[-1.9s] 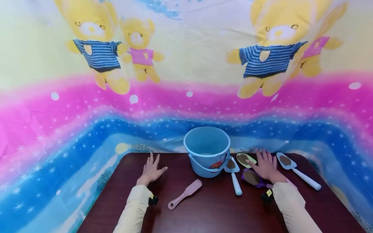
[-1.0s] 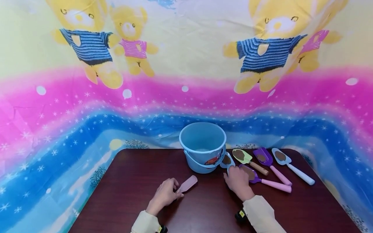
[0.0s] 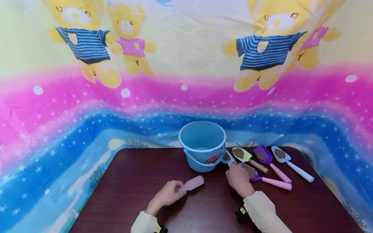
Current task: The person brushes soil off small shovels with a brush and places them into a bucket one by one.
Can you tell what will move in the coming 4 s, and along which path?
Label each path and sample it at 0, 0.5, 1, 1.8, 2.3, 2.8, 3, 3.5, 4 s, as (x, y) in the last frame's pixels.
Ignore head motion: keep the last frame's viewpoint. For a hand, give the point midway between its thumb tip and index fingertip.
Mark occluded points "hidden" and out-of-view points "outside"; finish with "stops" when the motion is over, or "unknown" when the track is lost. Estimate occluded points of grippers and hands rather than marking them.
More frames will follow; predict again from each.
pink brush: (186, 186) (199, 186) (206, 179) (204, 179) (195, 175) (203, 176) (205, 178) (200, 177) (195, 176)
light blue pointed shovel: (230, 164) (236, 174) (226, 182) (222, 176) (224, 175) (224, 174) (225, 174) (223, 174) (222, 175)
left hand: (187, 193) (200, 193) (208, 187) (206, 188) (197, 185) (206, 186) (209, 188) (202, 187) (196, 186)
right hand: (234, 171) (242, 184) (234, 189) (229, 183) stops

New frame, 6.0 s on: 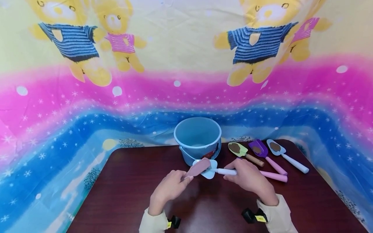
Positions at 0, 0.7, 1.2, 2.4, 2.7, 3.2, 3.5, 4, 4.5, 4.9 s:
pink brush: (191, 173) (203, 174) (197, 173) (184, 171) (191, 171) (198, 174) (194, 173) (185, 170) (198, 174) (183, 170)
left hand: (192, 184) (206, 184) (200, 183) (188, 180) (194, 181) (200, 185) (195, 184) (190, 179) (200, 185) (188, 177)

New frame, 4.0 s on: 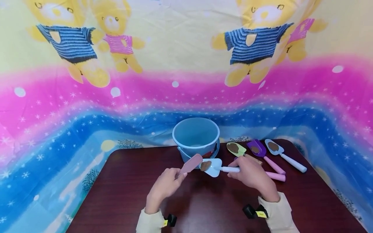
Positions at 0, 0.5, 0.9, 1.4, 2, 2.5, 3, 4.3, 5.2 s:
pink brush: (184, 170) (196, 174) (182, 170) (191, 171) (186, 172) (184, 172) (184, 169) (194, 169) (183, 167)
light blue pointed shovel: (222, 169) (218, 171) (221, 171) (221, 172) (223, 170) (227, 171) (223, 165) (212, 166) (220, 163)
left hand: (188, 179) (198, 185) (186, 178) (194, 181) (189, 181) (187, 181) (188, 178) (198, 179) (189, 175)
right hand: (229, 175) (227, 178) (228, 176) (228, 177) (231, 176) (235, 178) (233, 172) (221, 172) (229, 170)

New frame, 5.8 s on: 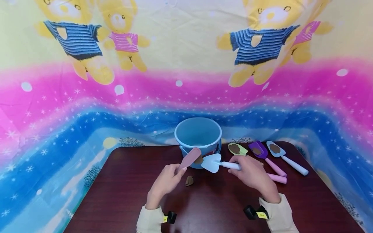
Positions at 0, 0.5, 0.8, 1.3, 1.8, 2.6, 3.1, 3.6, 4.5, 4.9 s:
pink brush: (182, 166) (199, 169) (197, 169) (191, 167) (200, 168) (193, 168) (196, 167) (203, 171) (193, 169) (191, 169)
light blue pointed shovel: (222, 164) (221, 163) (222, 163) (224, 163) (221, 163) (225, 163) (224, 163) (223, 164) (228, 163) (235, 160)
left hand: (187, 173) (204, 176) (203, 176) (195, 176) (204, 179) (197, 177) (200, 178) (206, 181) (198, 177) (195, 178)
right hand: (231, 170) (230, 169) (231, 169) (233, 169) (231, 169) (234, 169) (233, 170) (232, 169) (237, 170) (243, 166)

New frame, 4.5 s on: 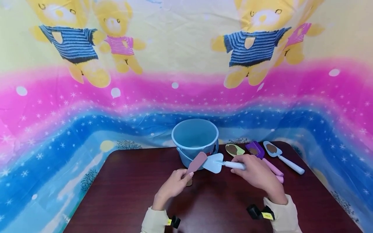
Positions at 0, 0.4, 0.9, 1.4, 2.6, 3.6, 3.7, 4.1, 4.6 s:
light blue pointed shovel: (224, 164) (231, 160) (226, 142) (209, 130) (199, 142) hidden hidden hidden hidden
right hand: (233, 170) (239, 166) (233, 146) (215, 134) (203, 140) (206, 139) (207, 138) (212, 129) (247, 154)

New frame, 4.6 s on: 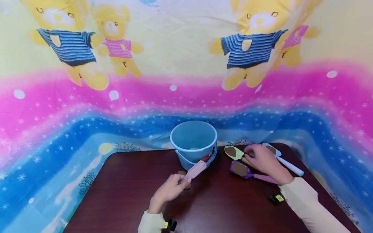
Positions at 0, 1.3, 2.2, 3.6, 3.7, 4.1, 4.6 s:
pink brush: (189, 176) (189, 175) (196, 174) (183, 175) (184, 173) (198, 176) (194, 176)
purple shovel with pink handle: (253, 175) (248, 178) (218, 171) (222, 171) stops
left hand: (192, 185) (193, 184) (199, 183) (187, 184) (189, 183) (200, 186) (196, 186)
right hand: (245, 156) (255, 183) (223, 176) (227, 175) (227, 175) (225, 175) (228, 174)

